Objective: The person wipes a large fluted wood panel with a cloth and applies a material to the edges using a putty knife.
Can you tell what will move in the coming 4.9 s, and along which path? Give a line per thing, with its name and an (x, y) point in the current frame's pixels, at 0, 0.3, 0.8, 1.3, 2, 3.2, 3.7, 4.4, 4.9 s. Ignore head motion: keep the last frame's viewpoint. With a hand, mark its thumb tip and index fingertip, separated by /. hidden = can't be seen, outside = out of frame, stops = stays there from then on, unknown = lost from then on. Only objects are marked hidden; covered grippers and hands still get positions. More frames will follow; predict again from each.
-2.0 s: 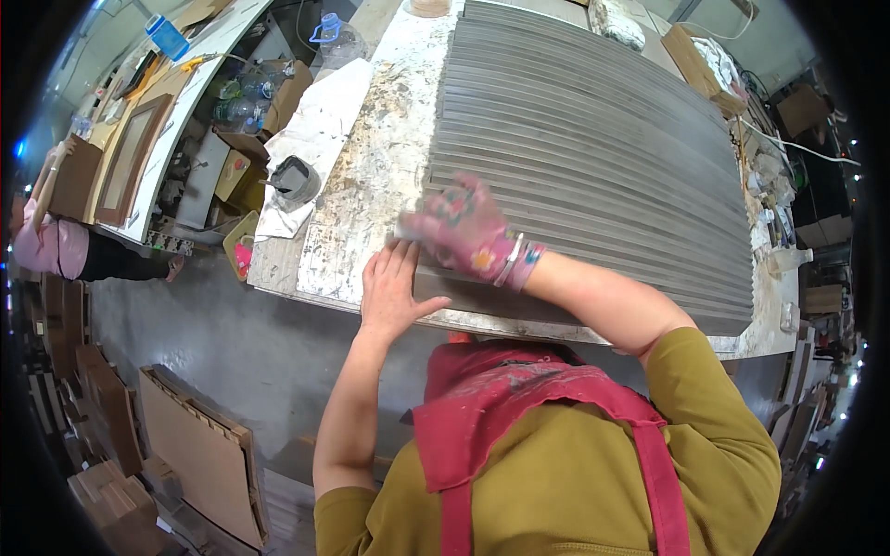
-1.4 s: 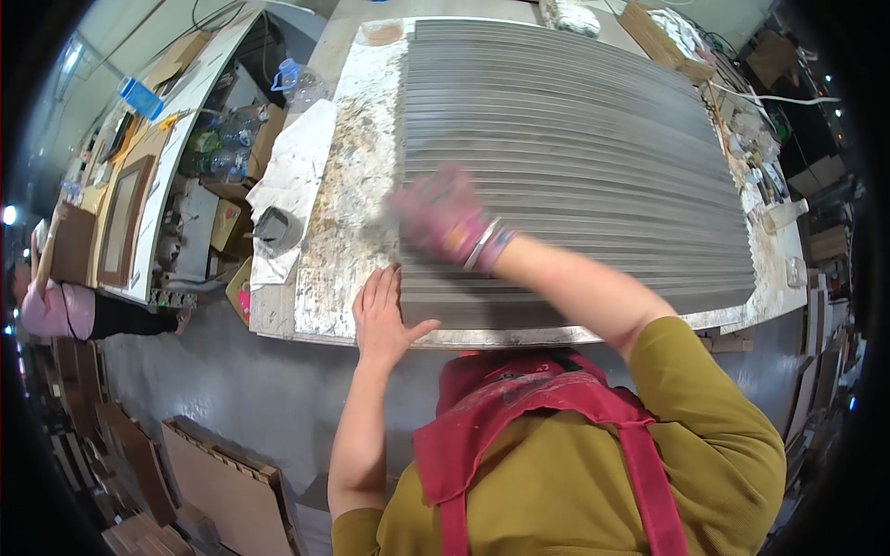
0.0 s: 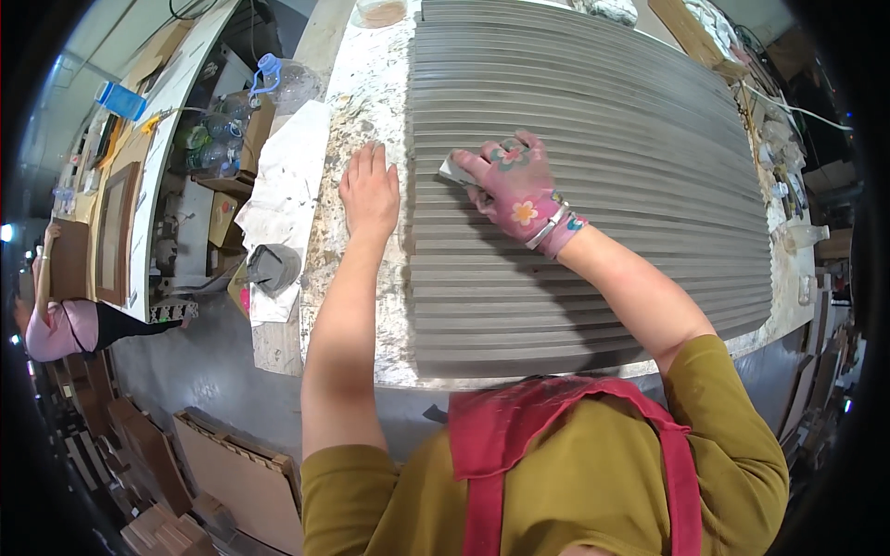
gray-stained folded wiping cloth: (455, 170) (439, 164) (399, 215) (600, 183) (687, 206) (426, 151) (430, 115) (529, 126) (422, 139)
left hand: (391, 169)/(377, 148) (390, 172)/(377, 148) (379, 172)/(369, 146) (378, 134)/(367, 113) (377, 141)/(366, 123) (389, 145)/(377, 126) (385, 145)/(377, 126) (375, 147)/(370, 126) (383, 147)/(378, 125)
right hand: (478, 182)/(466, 164) (448, 180)/(457, 147) (430, 221)/(421, 198) (606, 214)/(615, 180) (689, 227)/(695, 200) (456, 161)/(445, 139) (452, 129)/(441, 109) (555, 150)/(552, 124) (452, 137)/(442, 121)

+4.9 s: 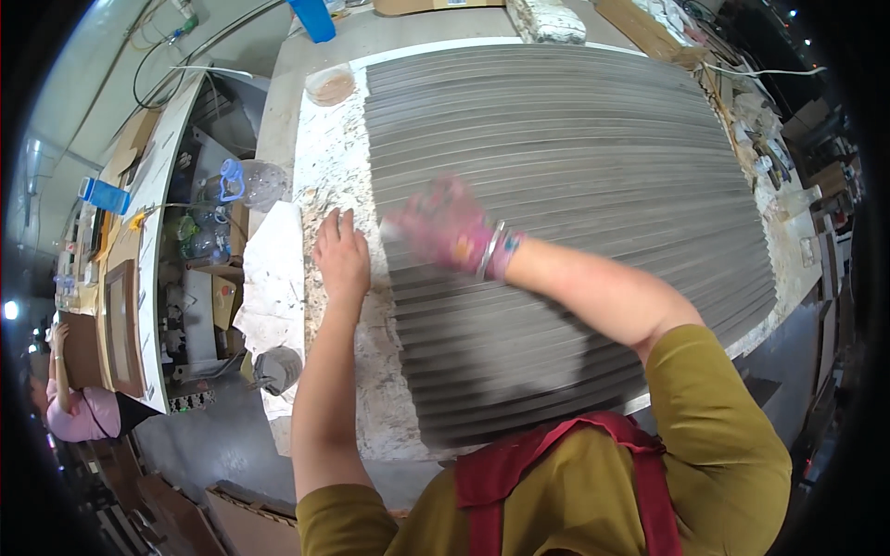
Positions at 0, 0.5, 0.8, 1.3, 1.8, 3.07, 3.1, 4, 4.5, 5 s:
gray-stained folded wiping cloth: (389, 228) (346, 221) (353, 207) (556, 159) (383, 211) (465, 125) (434, 154) (649, 107) (718, 116) (555, 125)
left hand: (357, 235)/(348, 213) (355, 238)/(345, 218) (352, 238)/(342, 216) (345, 239)/(337, 218) (354, 240)/(345, 218) (353, 238)/(343, 217) (349, 240)/(339, 220) (330, 241)/(323, 221) (306, 249)/(306, 224) (291, 266)/(291, 238)
right hand: (418, 220)/(406, 205) (370, 204)/(366, 193) (372, 198)/(378, 198) (574, 181)/(565, 153) (409, 214)/(394, 193) (503, 134)/(498, 124) (471, 148)/(466, 136) (656, 120)/(656, 115) (718, 128)/(717, 122) (577, 122)/(575, 125)

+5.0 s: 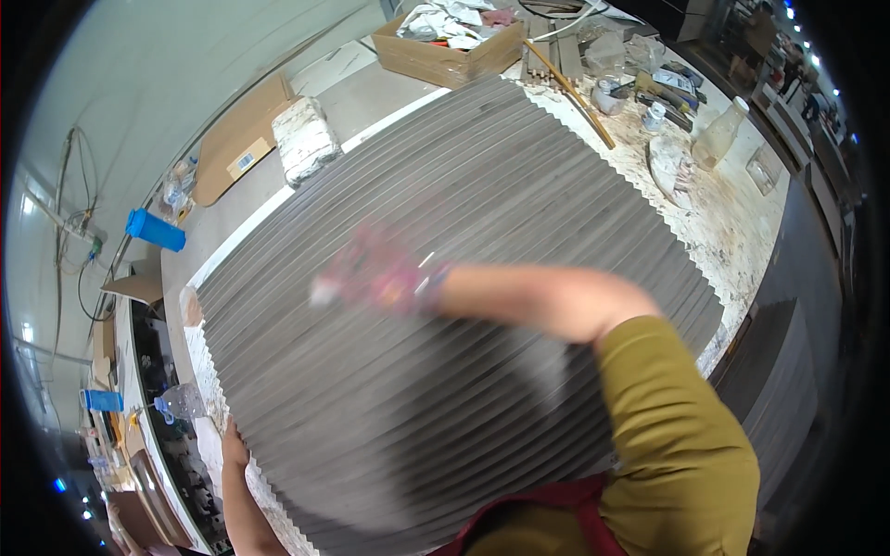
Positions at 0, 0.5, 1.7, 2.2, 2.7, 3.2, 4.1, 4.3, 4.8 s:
gray-stained folded wiping cloth: (324, 291) (572, 89) (507, 110) (539, 107) (408, 210) (549, 96) (360, 211) (478, 96) (541, 83)
left hand: (239, 439)/(231, 416) (234, 431)/(227, 403) (240, 445)/(231, 414) (260, 527)/(261, 523) outside outside (419, 554)/(431, 555) (416, 549)/(429, 551) (408, 553)/outside
right hand: (343, 273)/(355, 267) (570, 95)/(573, 90) (513, 123)/(512, 116) (557, 115)/(553, 106) (433, 207)/(423, 193) (560, 108)/(559, 96) (385, 213)/(377, 199) (474, 113)/(472, 109) (537, 89)/(538, 82)

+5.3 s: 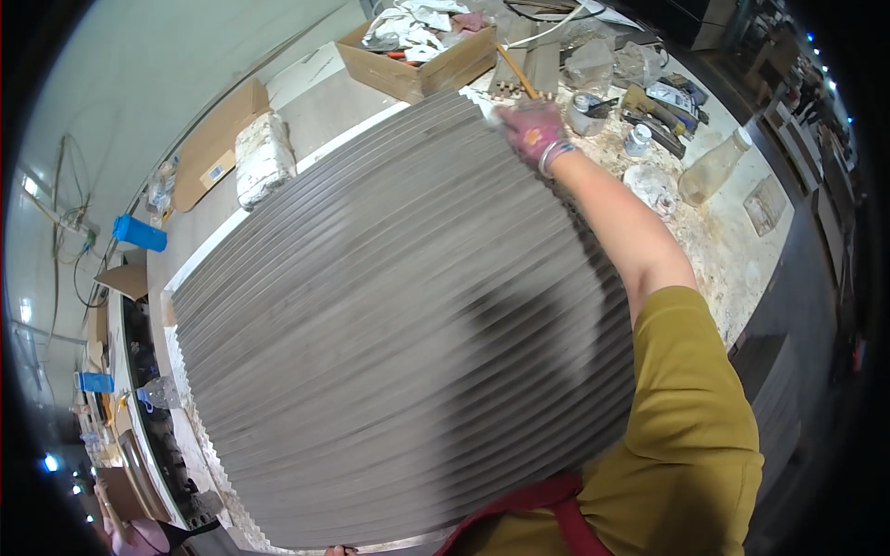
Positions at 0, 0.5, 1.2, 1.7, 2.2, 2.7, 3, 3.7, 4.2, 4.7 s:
gray-stained folded wiping cloth: (494, 117) (411, 131) (478, 95) (282, 223) (492, 82) (479, 103) (473, 106) (356, 127) (331, 140) (418, 106)
right hand: (510, 130)/(508, 121) (420, 141)/(421, 139) (488, 101)/(487, 91) (303, 216)/(298, 206) (485, 86)/(486, 80) (497, 107)/(491, 97) (487, 113)/(479, 99) (353, 136)/(353, 130) (333, 149)/(333, 145) (425, 113)/(423, 106)

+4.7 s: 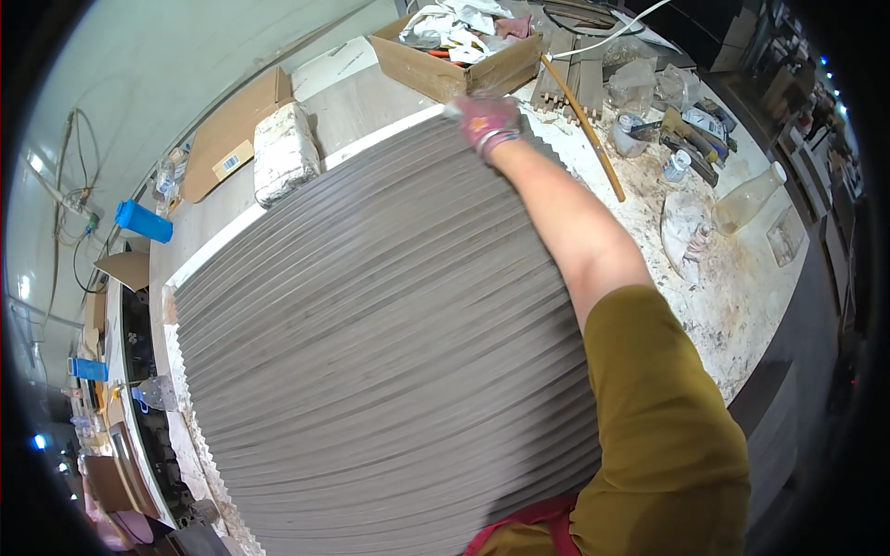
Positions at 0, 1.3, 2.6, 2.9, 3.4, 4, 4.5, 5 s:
gray-stained folded wiping cloth: (452, 110) (305, 290) (375, 192) (298, 241) (456, 142) (296, 424) (241, 522) (225, 518)
left hand: outside outside (214, 416)/(204, 402) (205, 416)/(201, 405) (208, 421)/(201, 407) (218, 410)/(208, 401) (177, 499)/(175, 492) (197, 519)/(196, 516)
right hand: (460, 118)/(457, 110) (333, 270)/(320, 256) (371, 208)/(376, 198) (319, 247)/(315, 232) (461, 154)/(461, 140) (301, 449)/(306, 408) (243, 533)/(248, 515) (225, 515)/(226, 516)

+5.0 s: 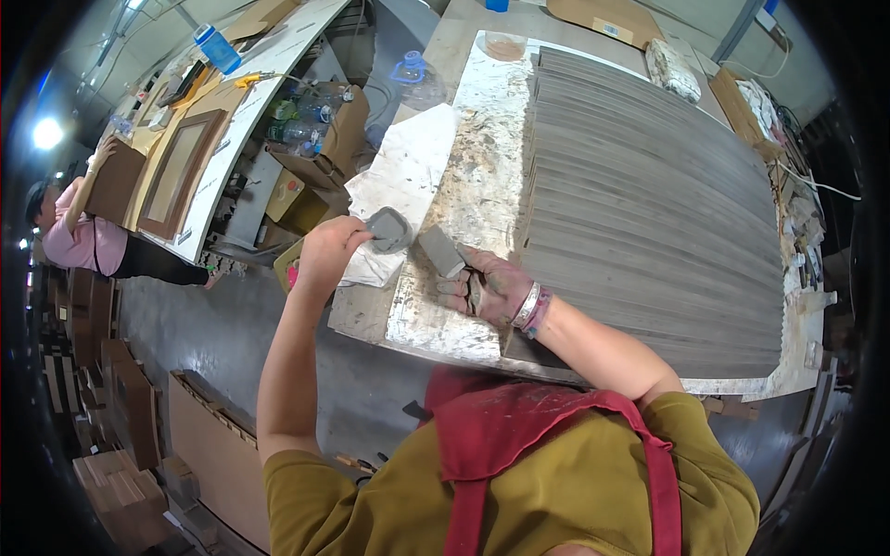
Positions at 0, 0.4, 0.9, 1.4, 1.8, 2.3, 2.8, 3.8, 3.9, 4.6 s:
gray-stained folded wiping cloth: (441, 252) (413, 244) (405, 238) (409, 242) (410, 238) (405, 243) (413, 238) (413, 191) (411, 193) (388, 182)
small metal putty knife: (375, 231) (366, 225) (375, 231) (376, 235) (385, 249) (390, 260) (370, 250) (385, 231) stops
left hand: (365, 233)/(359, 229) (333, 212)/(333, 225) (338, 231)/(338, 242) (348, 243)/(350, 247) (355, 254)/(356, 257) (364, 256)/(369, 265) (343, 241)/(349, 250) (367, 237)/(360, 240) (368, 235)/(361, 238) (368, 232)/(362, 233)
right hand: (462, 245)/(441, 250) (431, 239)/(417, 245) (425, 232)/(405, 241) (430, 232)/(407, 241) (431, 232)/(408, 239) (423, 234)/(403, 240) (429, 233)/(415, 245) (432, 185)/(415, 198) (433, 188)/(416, 201) (394, 183)/(395, 182)

